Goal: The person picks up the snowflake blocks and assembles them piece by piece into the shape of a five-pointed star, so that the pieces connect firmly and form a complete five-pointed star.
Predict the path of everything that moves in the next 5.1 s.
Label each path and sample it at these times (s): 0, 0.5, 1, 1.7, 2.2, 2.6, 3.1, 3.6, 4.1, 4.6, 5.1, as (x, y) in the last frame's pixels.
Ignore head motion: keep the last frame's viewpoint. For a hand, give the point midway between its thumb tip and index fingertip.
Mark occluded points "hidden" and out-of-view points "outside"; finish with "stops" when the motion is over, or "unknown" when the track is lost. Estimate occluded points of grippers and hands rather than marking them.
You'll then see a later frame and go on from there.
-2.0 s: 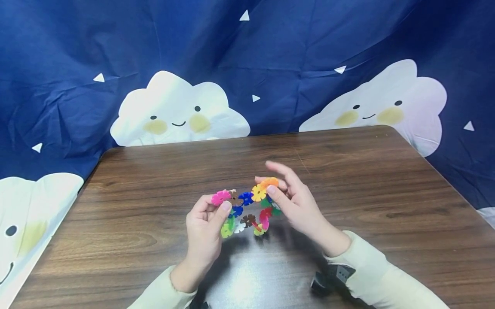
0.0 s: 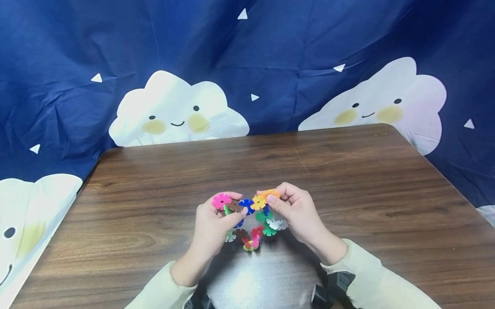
multicolored snowflake block star: (250, 218) (250, 218) (252, 218) (257, 211) (255, 202) (252, 202) (251, 207) (255, 216) (258, 219) (259, 214) (259, 213)
left hand: (250, 205) (250, 205) (252, 201) (223, 189) (234, 198) (233, 195) (233, 194) (240, 201) (246, 207) stops
right hand: (271, 199) (271, 199) (275, 197) (292, 185) (294, 180) (290, 185) (282, 190) (270, 208) (269, 211) (270, 201) (270, 200)

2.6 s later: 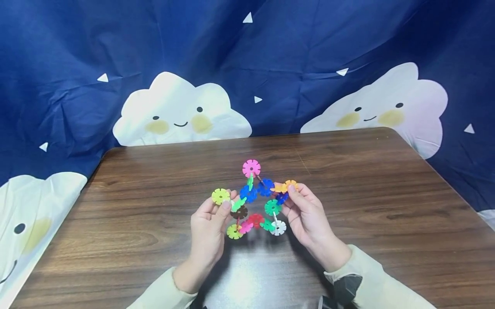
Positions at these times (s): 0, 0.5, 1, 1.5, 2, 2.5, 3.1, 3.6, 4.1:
multicolored snowflake block star: (256, 203) (254, 207) (258, 217) (261, 220) (262, 215) (262, 214) (264, 215) stops
left hand: (237, 196) (237, 195) (243, 202) (249, 207) (249, 205) (252, 205) (254, 206) (248, 199) (247, 203)
right hand: (294, 187) (285, 192) (273, 210) (273, 212) (273, 203) (273, 202) (271, 206) (272, 203) (271, 202)

